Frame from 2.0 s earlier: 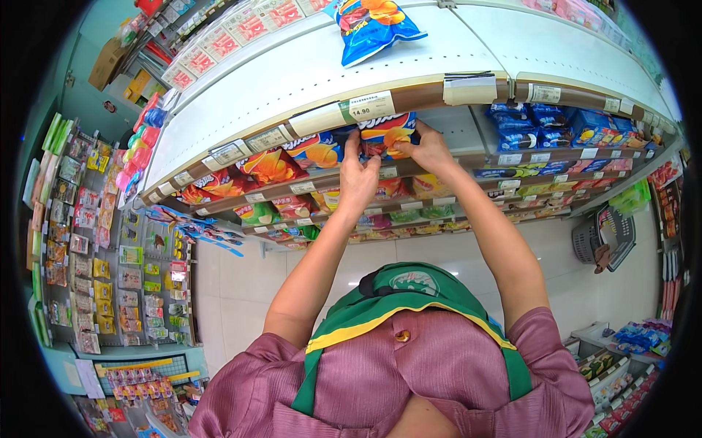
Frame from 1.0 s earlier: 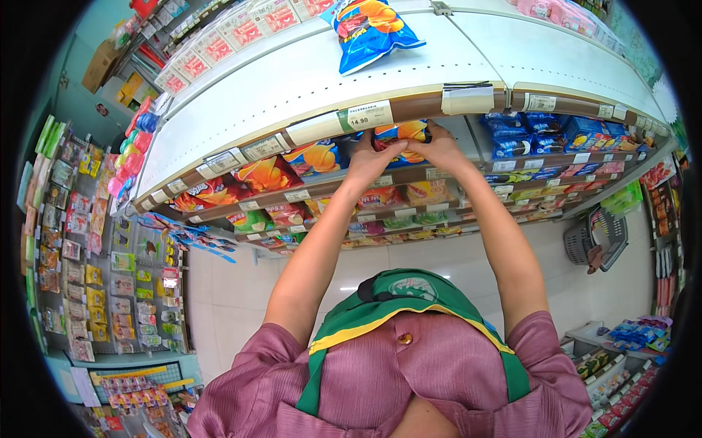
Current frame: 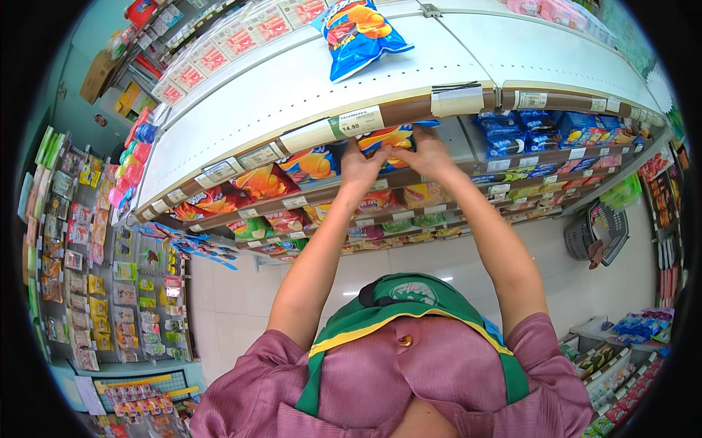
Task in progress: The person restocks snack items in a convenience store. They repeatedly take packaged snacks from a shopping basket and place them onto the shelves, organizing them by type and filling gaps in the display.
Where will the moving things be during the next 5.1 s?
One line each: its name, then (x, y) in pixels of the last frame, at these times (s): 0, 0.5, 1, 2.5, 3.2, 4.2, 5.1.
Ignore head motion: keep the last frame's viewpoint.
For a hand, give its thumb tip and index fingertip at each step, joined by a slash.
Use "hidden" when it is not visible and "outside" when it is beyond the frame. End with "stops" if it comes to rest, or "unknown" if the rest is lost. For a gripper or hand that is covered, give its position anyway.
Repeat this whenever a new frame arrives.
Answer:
blue chip bag: (387, 143) (377, 146) (378, 146) (364, 153) stops
blue chip bag: (359, 35) (359, 35) (359, 35) (354, 35) (341, 35) (238, 185) (273, 234)
blue chip bag: (426, 125) (419, 127) (416, 128) (407, 138) stops
left hand: (386, 145)/(368, 133) (375, 153)/(352, 137) (371, 156)/(353, 137) (333, 74)/(319, 54) (301, 33)/(314, 44) (217, 189)/(246, 153) (272, 235)/(296, 211)
right hand: (389, 150)/(409, 126) (390, 144)/(402, 131) (428, 129)/(425, 116) (389, 54)/(386, 33) (345, 42)/(360, 33) (299, 232)/(263, 226) (329, 281)/(313, 283)

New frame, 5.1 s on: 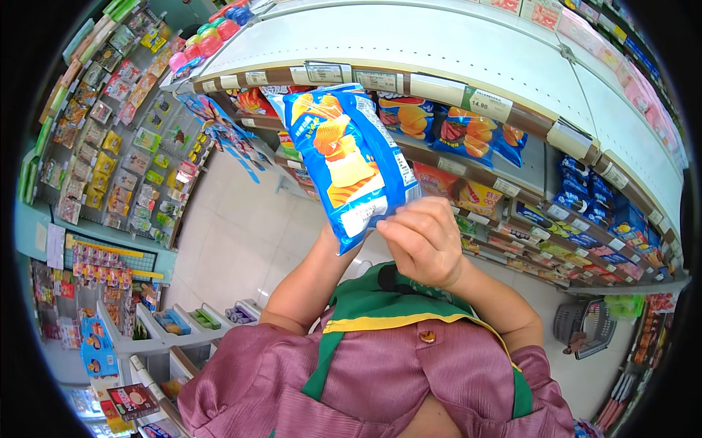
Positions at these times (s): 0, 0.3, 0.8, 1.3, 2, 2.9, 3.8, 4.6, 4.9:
blue chip bag: (346, 159) (380, 171) (497, 185) (522, 155) (521, 159) (526, 160) stops
left hand: (346, 159)/(379, 149) (364, 167)/(392, 159) (486, 195)/(473, 166) (509, 155)/(504, 119) (485, 149)/(498, 126) (482, 163)/(499, 143) (453, 147)/(438, 110) (456, 156)/(439, 120) (424, 197)/(423, 170)
right hand: (391, 230)/(385, 223) (415, 240)/(438, 197) (492, 216)/(499, 198) (527, 157)/(532, 147) (524, 170)/(532, 155) (535, 160)/(552, 151) (465, 127)/(478, 120) (473, 142)/(495, 133) (468, 185)/(486, 165)

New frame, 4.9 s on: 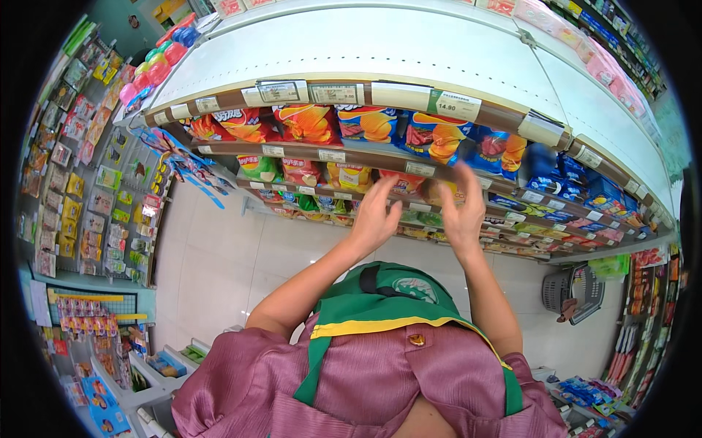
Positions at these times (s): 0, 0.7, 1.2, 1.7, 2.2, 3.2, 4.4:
left hand: (398, 203)/(394, 176) (375, 238)/(377, 226) (348, 236)/(349, 224) (336, 246)/(342, 237) (365, 259)/(372, 250) (465, 275)/(469, 267) (574, 324)/(573, 319)
right hand: (442, 186)/(458, 164) (398, 237)/(400, 225) (367, 239)/(369, 226) (350, 246)/(357, 234) (376, 260)/(382, 251) (471, 284)/(478, 277) (575, 327)/(576, 325)

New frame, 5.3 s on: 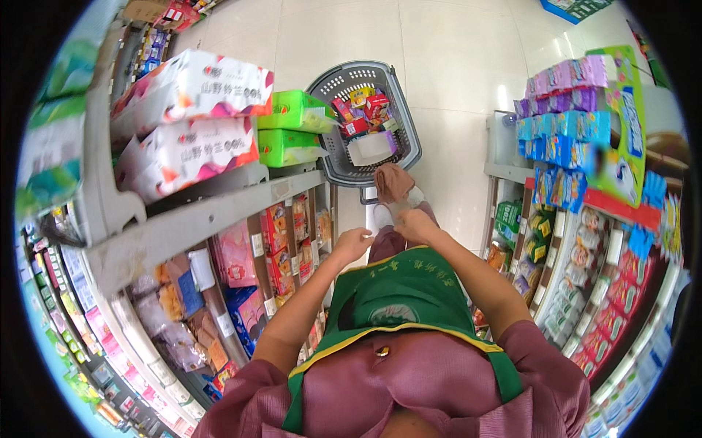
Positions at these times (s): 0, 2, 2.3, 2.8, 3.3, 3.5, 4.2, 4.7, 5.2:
gray shopping basket: (361, 123) (373, 149) (382, 170) (387, 199) (390, 223) (390, 232) (384, 255) stops
left hand: (373, 239)/(368, 234) (383, 216)/(373, 202) (387, 236)/(379, 223) (388, 269)/(382, 253) (390, 292)/(384, 274) (387, 303)/(379, 287) (382, 318)/(375, 310) (377, 336)/(371, 329) (370, 340)/(363, 333)
right hand: (396, 229)/(399, 219) (392, 215)/(393, 202) (401, 238)/(396, 222) (406, 268)/(401, 253) (407, 287)/(404, 273) (408, 295)/(407, 282) (405, 286)/(404, 273) (403, 295)/(400, 282) (390, 298)/(385, 284)

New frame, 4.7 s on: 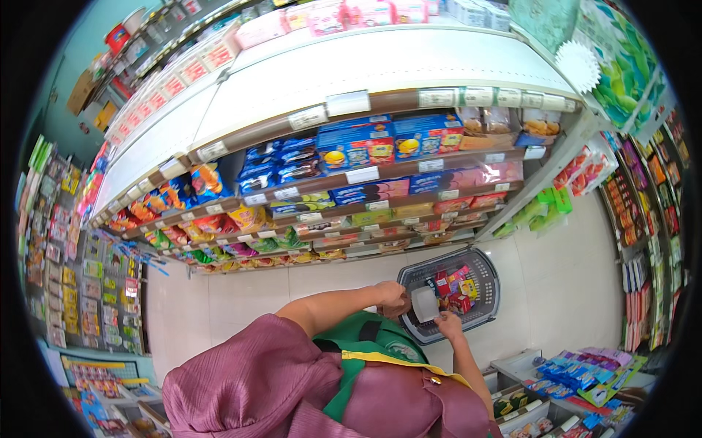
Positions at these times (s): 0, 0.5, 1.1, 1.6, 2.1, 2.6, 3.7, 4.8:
gray shopping basket: (450, 293) (450, 293) (450, 293) (450, 293) (450, 293) (450, 293) (438, 299) (356, 316)
purple cardboard display box: (424, 303) (424, 303) (424, 303) (424, 303) (424, 303) (424, 303) (424, 303) (326, 312)
left hand: (401, 304)/(400, 297) (397, 298)/(394, 290) (394, 301)/(391, 289) (399, 305)/(397, 293) (385, 293)/(390, 283) (351, 291)/(357, 285) (368, 301)/(385, 296) (302, 309)/(309, 303)
right hand: (433, 319)/(441, 313) (434, 307)/(440, 300) (428, 312)/(435, 304) (427, 316)/(435, 310) (410, 312)/(417, 311) (363, 316)/(371, 318) (387, 311)/(403, 303) (327, 321)/(339, 319)

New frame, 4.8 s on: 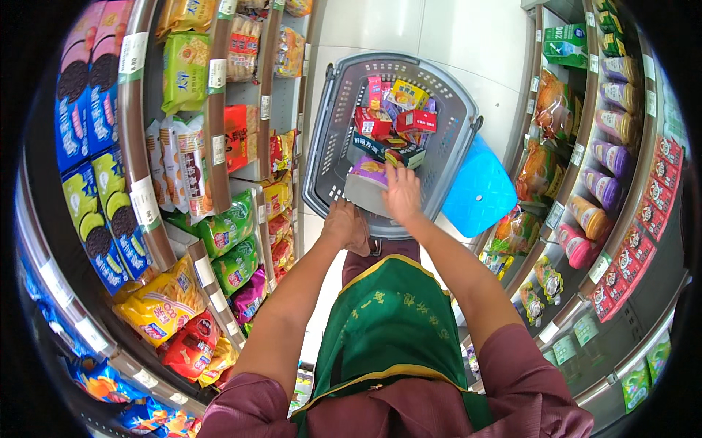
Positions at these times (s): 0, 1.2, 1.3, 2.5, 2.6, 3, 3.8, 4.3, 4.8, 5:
gray shopping basket: (392, 140) (371, 133) stops
purple cardboard display box: (373, 184) (296, 388) (290, 400) outside outside outside outside outside hidden hidden
left hand: (356, 223)/(351, 208) (272, 394)/(233, 391) (271, 411)/(231, 407) outside outside outside outside (304, 353)/(294, 337) (360, 263)/(354, 252) (359, 252)/(355, 243)
right hand: (386, 190)/(387, 169) (320, 359)/(317, 346) (302, 378)/(300, 365) outside outside outside outside (315, 352)/(310, 342) (375, 230)/(378, 219) (377, 217)/(381, 210)

